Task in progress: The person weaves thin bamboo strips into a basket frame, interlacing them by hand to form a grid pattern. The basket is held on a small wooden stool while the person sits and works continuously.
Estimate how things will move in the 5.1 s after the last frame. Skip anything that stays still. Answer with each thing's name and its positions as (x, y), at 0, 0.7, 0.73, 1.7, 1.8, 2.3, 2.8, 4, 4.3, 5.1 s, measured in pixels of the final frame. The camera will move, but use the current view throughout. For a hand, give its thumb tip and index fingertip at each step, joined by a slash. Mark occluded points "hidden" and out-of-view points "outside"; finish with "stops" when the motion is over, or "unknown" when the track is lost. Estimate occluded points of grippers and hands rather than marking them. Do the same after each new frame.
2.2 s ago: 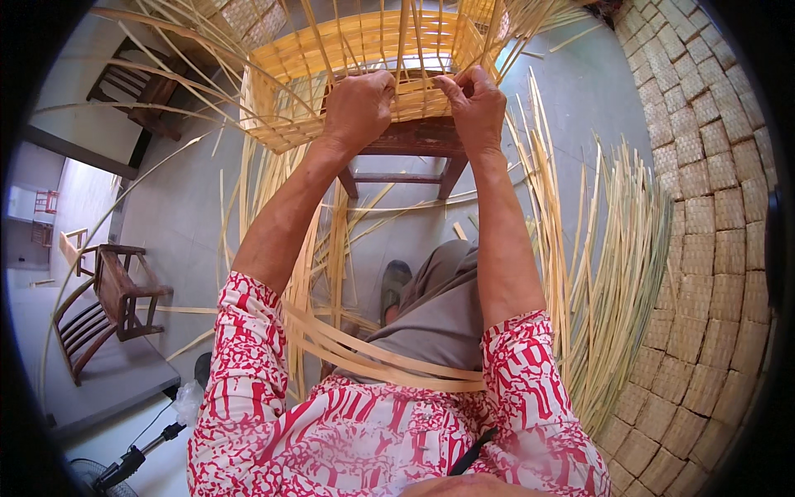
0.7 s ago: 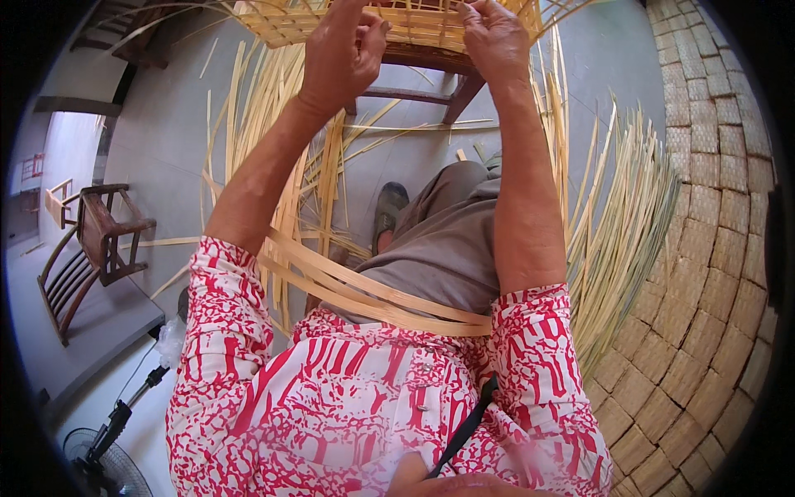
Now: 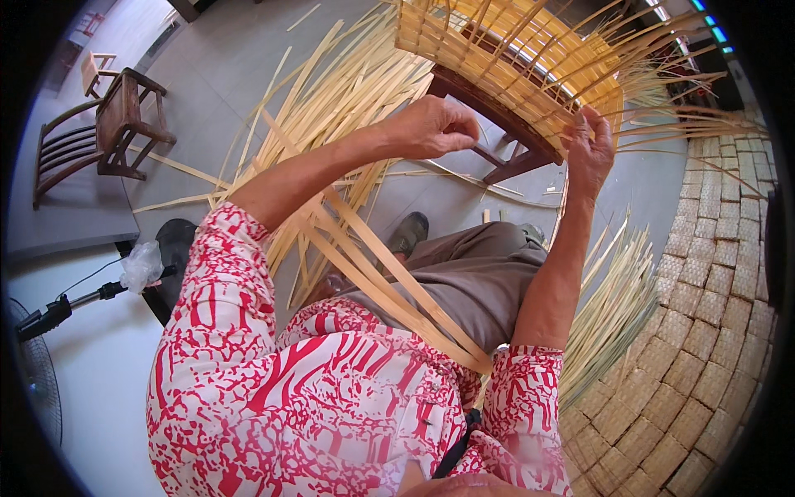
woven bamboo basket frame: (512, 68) (512, 124) (512, 124) (512, 124) (512, 124) (512, 124) (512, 124) (512, 124) (555, 76) (578, 95)
long flat bamboo strip: (391, 265) (408, 220) (419, 212) (514, 163) (492, 178) (463, 234) (380, 224) (541, 147) (546, 122) (543, 90)
left hand: (469, 143)/(470, 137) (380, 202)/(371, 188) (392, 199)/(382, 184) (423, 104)/(401, 93) (392, 113)/(375, 107) (336, 254)/(343, 235) (445, 366)/(454, 324) (469, 18)/outside outside (598, 58)/(596, 55)
right hand: (581, 112)/(580, 110) (483, 256)/(473, 235) (475, 262)/(465, 245) (598, 261)/(589, 261) (585, 272)/(578, 275) (525, 293)/(523, 297) (512, 300)/(506, 284) (595, 194)/(594, 192) (579, 149)/(576, 143) (549, 106)/(545, 104)

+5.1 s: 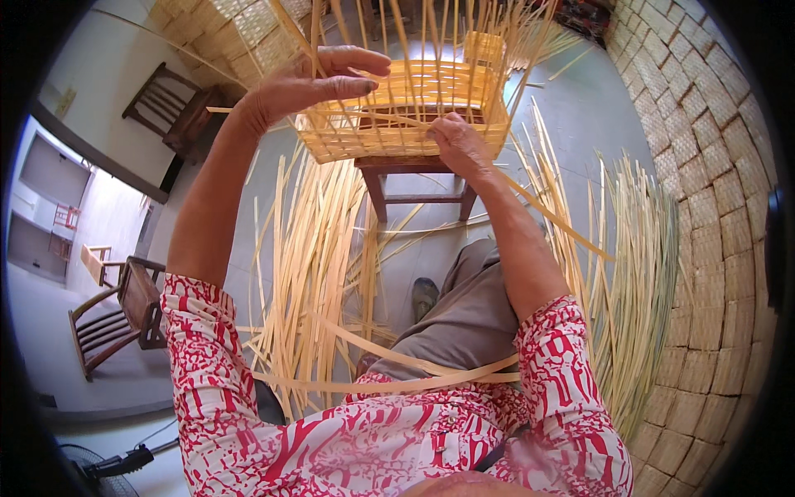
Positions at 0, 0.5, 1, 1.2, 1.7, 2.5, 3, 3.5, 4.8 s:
woven bamboo basket frame: (404, 112) (414, 111) (415, 110) (404, 104) (368, 108) (363, 108) (369, 111) (369, 111) (378, 112)
long flat bamboo strip: (416, 124) (417, 121) (420, 125) (445, 122) (594, 86) (506, 86) (481, 94) (461, 93) (417, 64)
left hand: (370, 83)/(386, 76) (451, 74)/(465, 45) (490, 80)/(487, 72) (468, 76)/(475, 69) (430, 85)/(459, 82) (445, 106)/(475, 102) outside (305, 83)/(297, 74) (373, 94)/(370, 91)
right hand: (432, 132)/(431, 133) (424, 131)/(424, 129) (426, 133)/(426, 131) (473, 139)/(475, 137) (680, 234)/(673, 230) (551, 84)/(539, 81) (527, 119)/(526, 124) (526, 116)/(524, 120) (527, 78)/(529, 86)

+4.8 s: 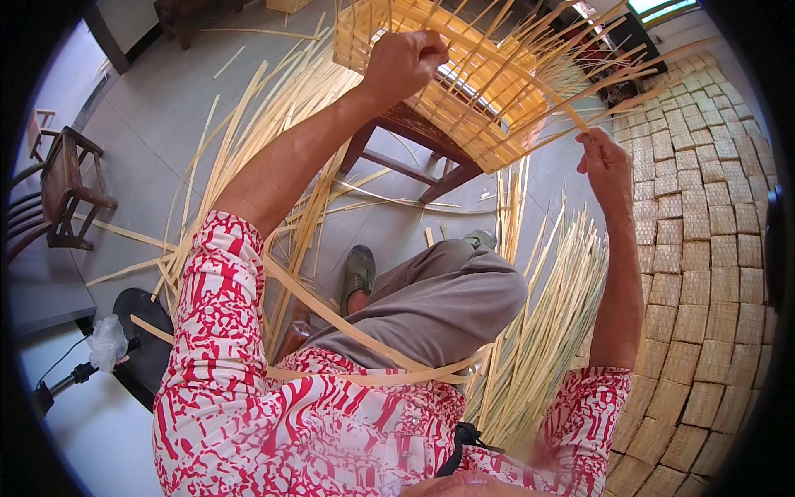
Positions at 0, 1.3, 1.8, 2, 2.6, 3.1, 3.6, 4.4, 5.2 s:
woven bamboo basket frame: (447, 81) (449, 89) (447, 75) (442, 75) (436, 70) (441, 73) (460, 98) (469, 116) (471, 146)
long flat bamboo strip: (503, 60) (492, 114) (493, 114) (494, 117) (488, 109) (477, 117) (510, 150) (490, 142) (484, 146)
left hand: (442, 57)/(440, 52) (427, 67)/(438, 61) (417, 68)/(429, 65) (426, 78)/(435, 74) (435, 82)/(446, 70) (412, 75)/(419, 57) (480, 125)/(480, 118) (460, 117)/(461, 113) (464, 145)/(462, 139)
right hand: (585, 136)/(580, 140) (545, 173)/(546, 167) (536, 147)/(535, 143) (538, 155)/(540, 151) (551, 158)/(549, 155) (510, 147)/(508, 141) (490, 138)/(489, 129) (488, 140)/(492, 143) (478, 140)/(492, 153)

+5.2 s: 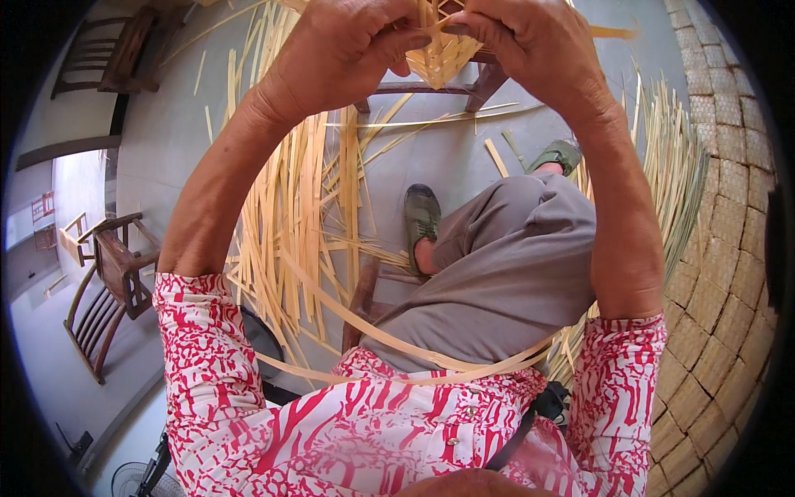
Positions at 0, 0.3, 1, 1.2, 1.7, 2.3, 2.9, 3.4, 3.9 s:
woven bamboo basket frame: (435, 35) (445, 47) (458, 59) (458, 55) outside outside outside outside outside
long flat bamboo strip: (472, 25) (441, 35) (447, 50) (440, 42) (431, 2) (459, 3) (543, 123) (550, 159) (556, 99)
left hand: (435, 37)/(429, 30) (423, 51)/(421, 35) (438, 63)/(429, 46) (444, 42)/(445, 27) (385, 31)/(389, 16) (390, 21)/(387, 17) (413, 24)/(406, 12) (411, 25)/(406, 13) (403, 16)/(395, 7)
right hand: (456, 21)/(494, 31) (442, 23)/(478, 23) (458, 41)/(494, 39) (454, 34)/(493, 33) (412, 11)/(437, 0) (499, 14)/(491, 5) outside outside outside

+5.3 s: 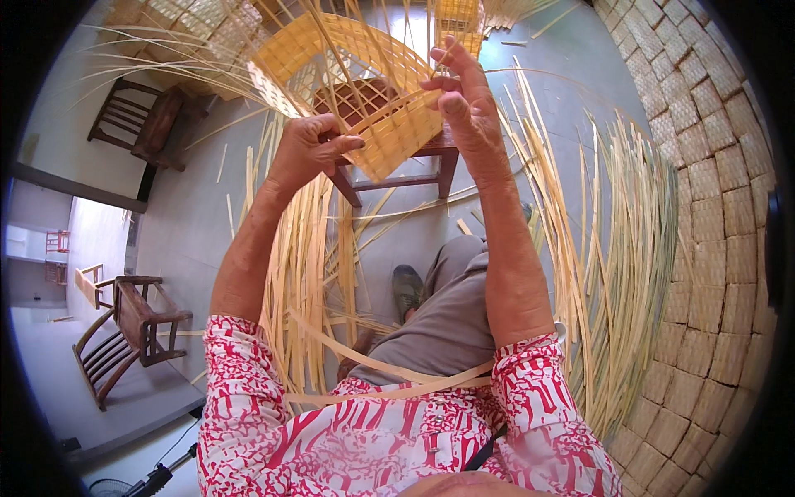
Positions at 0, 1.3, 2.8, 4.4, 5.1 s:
woven bamboo basket frame: (354, 89) (330, 127) (321, 112) (370, 117) (354, 120)
long flat bamboo strip: (429, 89) (399, 125) (371, 141) (404, 132) (397, 139)
left hand: (358, 139)/(348, 143) (338, 143)/(338, 130) (269, 131)/(263, 127) (357, 114)/(352, 110) (401, 146)/(361, 129)
right hand: (444, 93)/(447, 48) (397, 123)/(398, 120) (392, 138)/(386, 134) (406, 134)/(402, 135) (401, 139)/(399, 141)

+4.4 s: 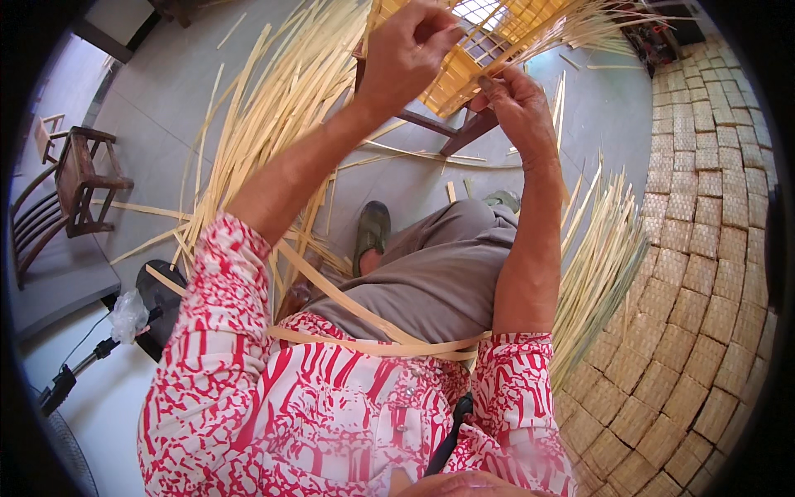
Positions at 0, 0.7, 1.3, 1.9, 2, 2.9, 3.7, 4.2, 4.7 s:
woven bamboo basket frame: (462, 43) (442, 36) (444, 36) (447, 35) (446, 36) (449, 38) (475, 45) (477, 42) (461, 43)
long flat bamboo strip: (481, 77) (476, 79) (478, 79) (480, 84) (480, 85) (484, 86) (488, 82) (498, 81) (503, 89)
left hand: (458, 33)/(453, 25) (475, 88)/(452, 48) (478, 89)/(452, 45) (484, 95)/(439, 42) (484, 96)/(441, 44) (462, 100)/(429, 63) (440, 44)/(447, 36) (443, 48)/(454, 36) (490, 81)/(507, 63)
right hand: (483, 79)/(475, 78) (479, 81)/(473, 82) (485, 80)/(477, 81) (485, 84)/(479, 85) (487, 85)/(479, 86) (493, 88)/(485, 86) (496, 88)/(489, 83) (499, 88)/(495, 84) (501, 93)/(499, 86)

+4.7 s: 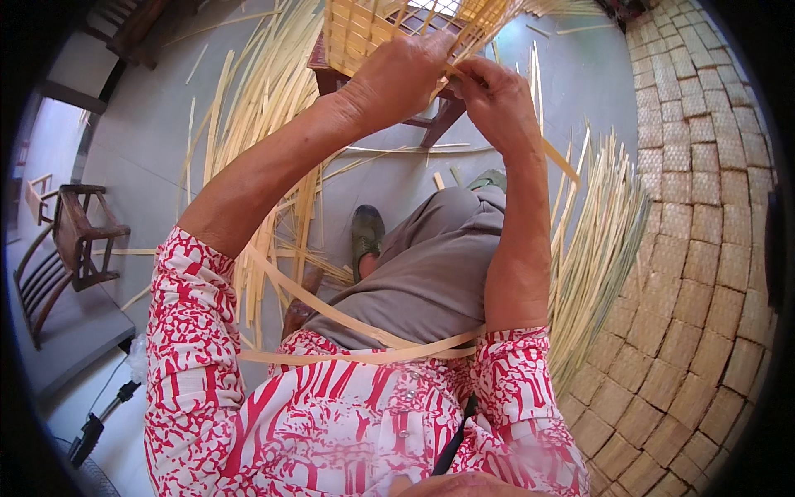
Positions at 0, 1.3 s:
woven bamboo basket frame: (404, 35) (388, 81)
long flat bamboo strip: (457, 72) (410, 96)
left hand: (442, 67)/(454, 45) (386, 98)/(392, 93)
right hand: (456, 76)/(453, 70) (408, 91)/(421, 94)

